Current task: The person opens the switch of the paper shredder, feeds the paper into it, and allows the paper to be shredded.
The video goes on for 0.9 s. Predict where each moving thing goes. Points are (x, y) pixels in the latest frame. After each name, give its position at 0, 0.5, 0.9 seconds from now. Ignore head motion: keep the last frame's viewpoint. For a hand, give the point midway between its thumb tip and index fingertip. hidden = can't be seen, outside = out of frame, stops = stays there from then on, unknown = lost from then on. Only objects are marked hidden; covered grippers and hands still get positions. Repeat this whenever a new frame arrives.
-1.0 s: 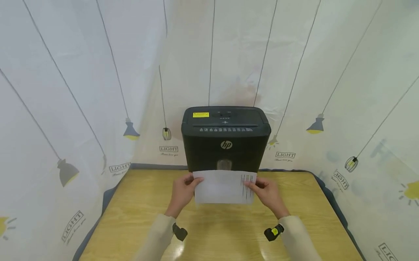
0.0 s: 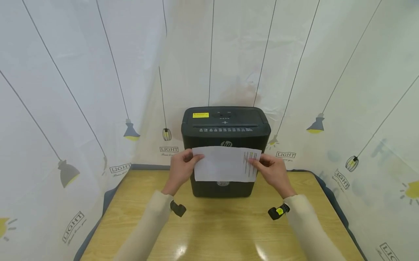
white printed paper sheet: (226, 164) (226, 150) (226, 137)
left hand: (202, 157) (198, 144) (198, 134)
right hand: (248, 158) (249, 144) (250, 133)

